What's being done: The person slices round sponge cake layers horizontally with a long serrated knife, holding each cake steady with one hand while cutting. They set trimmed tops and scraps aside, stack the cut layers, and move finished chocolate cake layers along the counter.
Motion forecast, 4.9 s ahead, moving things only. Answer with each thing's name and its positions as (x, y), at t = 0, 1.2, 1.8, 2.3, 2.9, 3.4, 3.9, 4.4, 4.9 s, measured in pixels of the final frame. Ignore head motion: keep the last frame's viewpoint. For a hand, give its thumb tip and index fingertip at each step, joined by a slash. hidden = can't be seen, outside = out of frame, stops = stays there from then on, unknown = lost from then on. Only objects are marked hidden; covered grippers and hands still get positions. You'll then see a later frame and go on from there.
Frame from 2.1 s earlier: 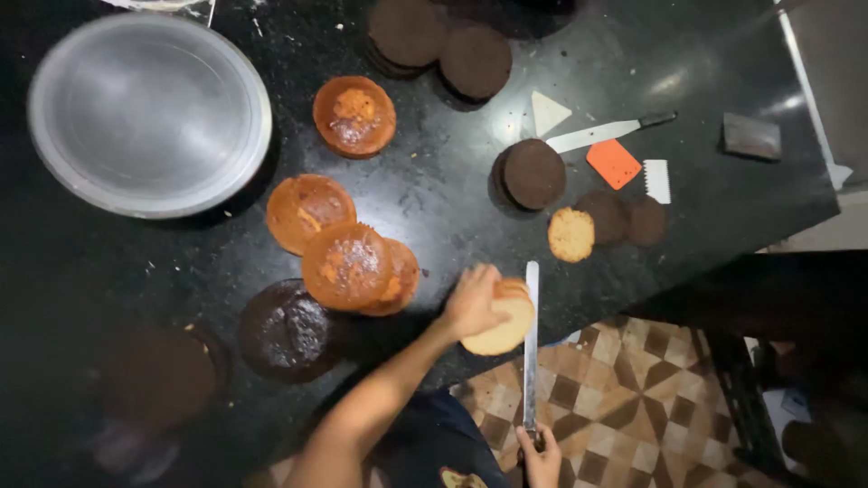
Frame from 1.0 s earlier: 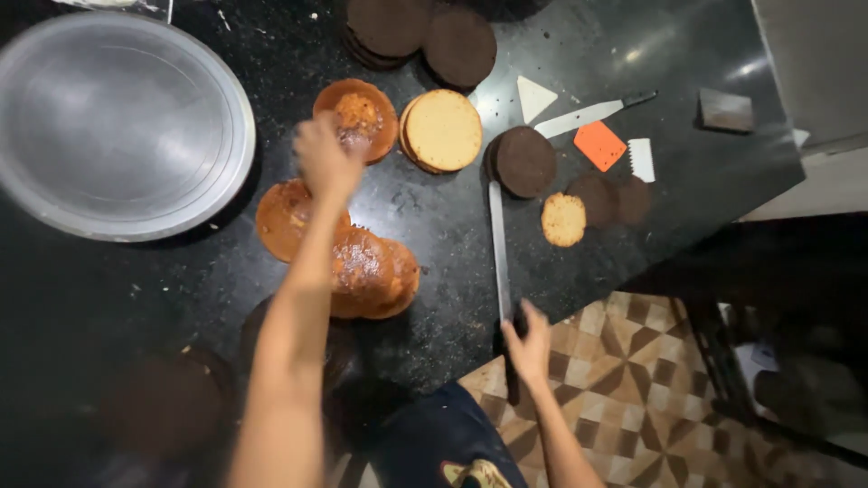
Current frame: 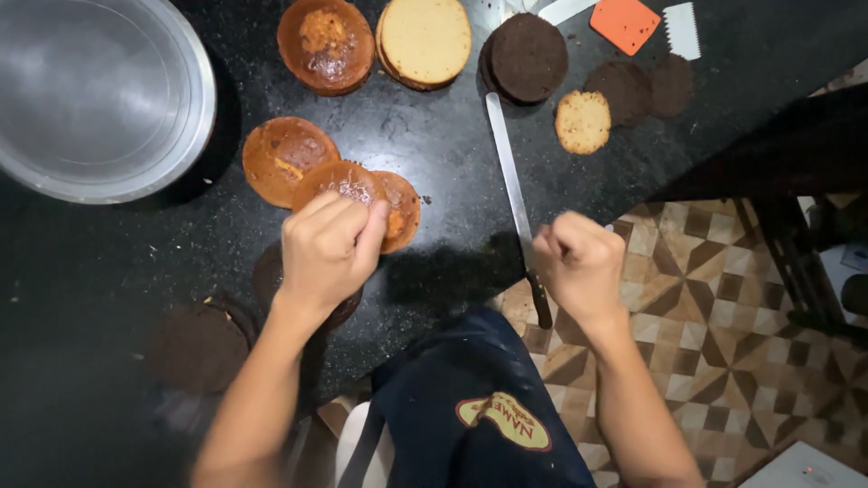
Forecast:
long serrated knife: (519, 214) (519, 214) (519, 214) (519, 214) (519, 214) (482, 221) (439, 208) (425, 206) (460, 174)
round golden sponge cake: (339, 190) (339, 190) (339, 190) (339, 190) (339, 190) (289, 217) (267, 240) (256, 266) (277, 269)
left hand: (388, 208)/(366, 226) (405, 224)/(363, 144) (241, 291)/(204, 270) (411, 189)/(364, 125) (325, 309)/(291, 292) (281, 219)/(248, 214) (262, 253)/(223, 231) (252, 321)/(199, 301) (274, 312)/(224, 296)
right hand: (537, 233)/(552, 242) (451, 248)/(466, 150) (560, 227)/(590, 186) (388, 201)/(387, 118) (490, 277)/(493, 228) (513, 292)/(518, 256) (480, 254)/(490, 269) (454, 255)/(462, 276) (476, 241)/(487, 263)

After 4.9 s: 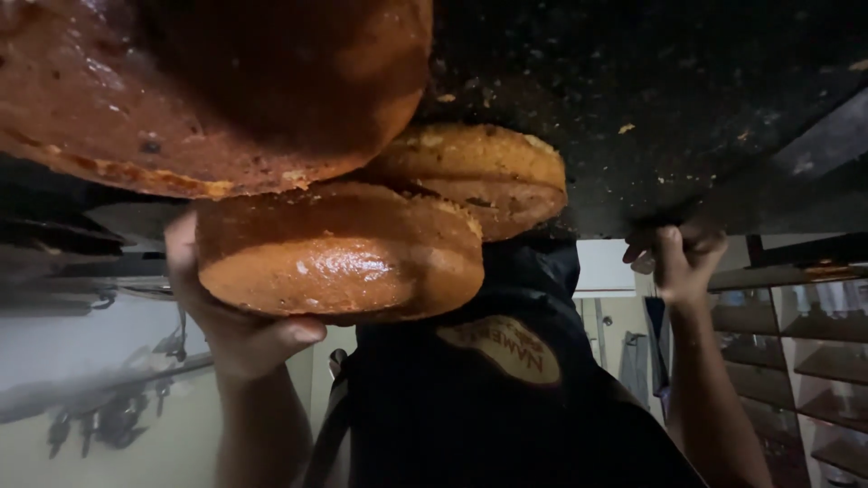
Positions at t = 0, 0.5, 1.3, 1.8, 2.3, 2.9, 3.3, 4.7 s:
long serrated knife: (800, 156) outside (825, 219) outside outside outside (842, 413) (866, 400)
round golden sponge cake: (339, 255) (526, 324) hidden outside outside outside outside outside
left hand: (309, 330)/(219, 210) (375, 323)/(311, 166) outside outside outside outside outside outside
right hand: (665, 220)/(648, 254) (721, 257)/(688, 280) (729, 236)/(716, 241) outside (859, 321)/outside (777, 356)/(833, 317) (731, 363)/(769, 328) (724, 348)/(764, 314)

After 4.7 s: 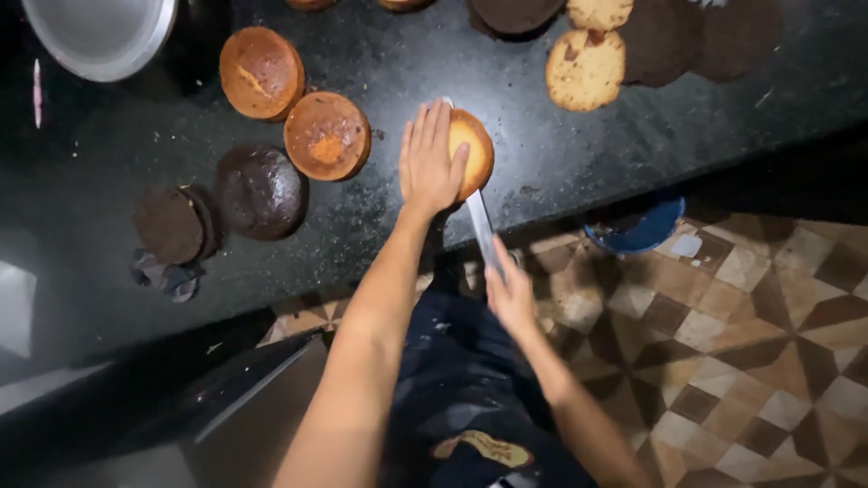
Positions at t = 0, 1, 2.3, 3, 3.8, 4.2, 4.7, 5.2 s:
long serrated knife: (480, 220) (453, 247) (510, 256) (477, 231) (468, 296) (547, 295) (564, 240) (503, 187)
round golden sponge cake: (453, 153) (457, 153) (455, 175) (454, 159) (462, 153) (449, 137) (443, 142) (400, 42)
pale vanilla cake layer: hidden hidden (400, 15) (400, 15) (400, 15) outside (433, 145) (394, 33)
left hand: (466, 142)/(443, 102) (468, 135)/(440, 102) (475, 162)/(442, 118) (473, 145)/(436, 101) (470, 125)/(440, 87) (393, 4)/outside (437, 141)/(403, 78) (347, 1)/outside
right hand: (489, 270)/(494, 238) (482, 299)/(481, 268) (519, 300)/(526, 270) (492, 286)/(493, 253) (513, 357)/(509, 328) (555, 365)/(563, 333) (551, 310)/(573, 275) (483, 256)/(513, 227)

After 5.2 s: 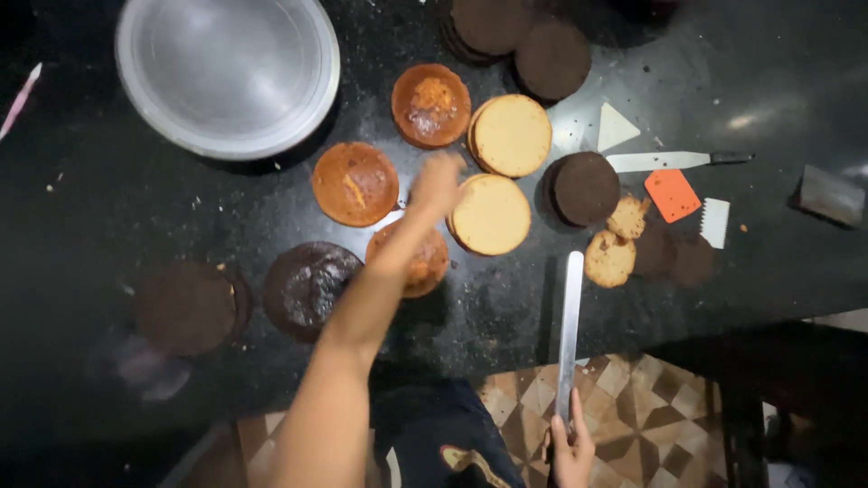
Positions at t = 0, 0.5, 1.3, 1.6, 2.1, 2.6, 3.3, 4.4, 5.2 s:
long serrated knife: (568, 355) (555, 347) (586, 342) (575, 409) (547, 365) (607, 347) (580, 379) (553, 382) (593, 318)
round golden sponge cake with rough center: (431, 104) (441, 118) (543, 307) (547, 313) (551, 312) (541, 305) (541, 316) (541, 315) (550, 291)
left hand: (469, 188)/(462, 166) (448, 114)/(417, 90) (574, 316)/(564, 278) (575, 318)/(564, 282) (576, 326)/(566, 287) (591, 291)/(579, 261) (574, 317)/(563, 279) (571, 312)/(561, 280) (577, 317)/(538, 283)
right hand: (555, 417)/(575, 390) (542, 405)/(562, 376) (583, 395)/(590, 363) (577, 443)/(580, 409) (553, 408)/(554, 376) (607, 402)/(615, 370) (584, 425)/(588, 392) (557, 429)/(562, 394) (593, 370)/(600, 339)

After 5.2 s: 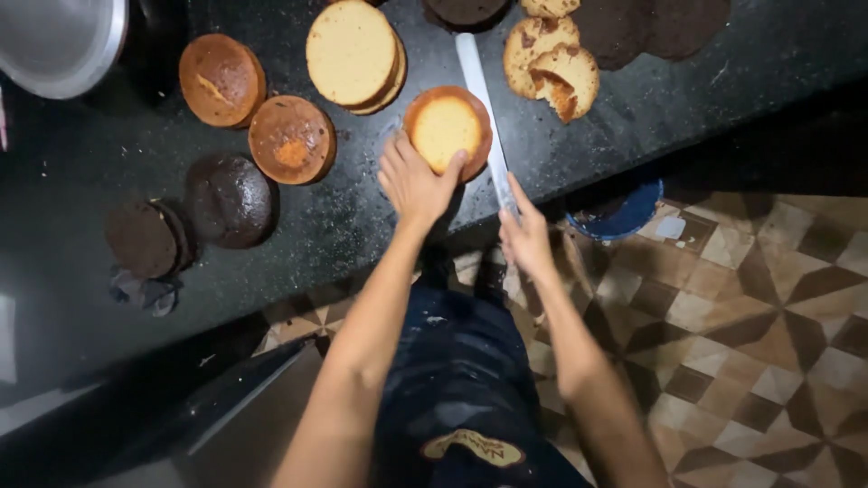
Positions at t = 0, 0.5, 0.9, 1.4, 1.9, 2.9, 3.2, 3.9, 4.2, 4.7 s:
long serrated knife: (494, 149) (469, 179) (451, 241) (525, 221) (498, 161) (493, 157) (487, 189) (483, 232) (469, 206) (457, 242)
round golden sponge cake with rough center: (448, 134) (448, 127) (448, 135) (439, 127) (441, 136) (441, 158) (439, 155) (444, 161) (444, 157) (445, 153)
left hand: (460, 153)/(400, 124) (462, 128)/(416, 89) (483, 175)/(438, 98) (321, 201)/(295, 189) (466, 131)/(445, 87) (447, 152)/(403, 124) (455, 142)/(422, 100) (458, 147)/(429, 107) (451, 142)/(425, 105) (449, 134)/(419, 104)
right hand: (503, 212)/(514, 174) (478, 230)/(485, 192) (476, 280)/(471, 245) (531, 286)/(539, 250) (507, 229)/(516, 191) (501, 224)/(508, 187) (496, 249)/(504, 214) (493, 288)/(497, 253) (475, 250)/(477, 214) (476, 285)/(474, 252)

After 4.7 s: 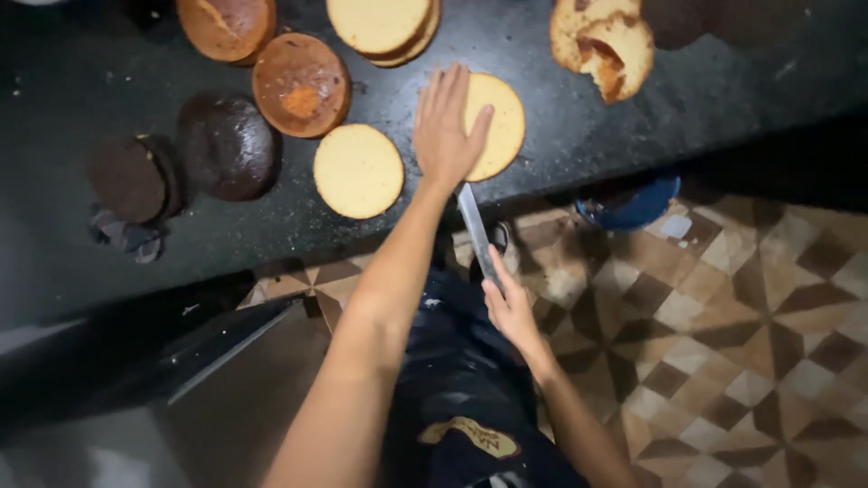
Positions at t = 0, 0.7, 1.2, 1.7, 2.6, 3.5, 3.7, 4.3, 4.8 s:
long serrated knife: (473, 224) (460, 226) (495, 263) (497, 245) (480, 205) (527, 198) (562, 187) (531, 157) (512, 175)
round golden sponge cake with rough center: (477, 126) (479, 127) (471, 121) (473, 104) outside outside outside outside hidden
round golden sponge cake with cracked top: (225, 20) (225, 20) (225, 20) (225, 20) (225, 20) outside (426, 95) (481, 120) (489, 125)
pale vanilla cake layer: (358, 171) (358, 171) (368, 160) (471, 96) outside outside outside outside hidden
left hand: (488, 107)/(461, 66) (470, 110)/(455, 73) (359, 159)/(343, 148) (455, 105)/(423, 63) outside outside (403, 53)/(412, 26) (505, 129)/(475, 76) (504, 127)/(477, 80)
right hand: (486, 272)/(490, 238) (491, 285)/(495, 266) (522, 316)/(519, 279) (516, 299)/(517, 264) (480, 256)/(493, 257) (518, 256)/(516, 264) (550, 260)/(553, 251) (536, 227)/(546, 188) (522, 233)/(529, 193)

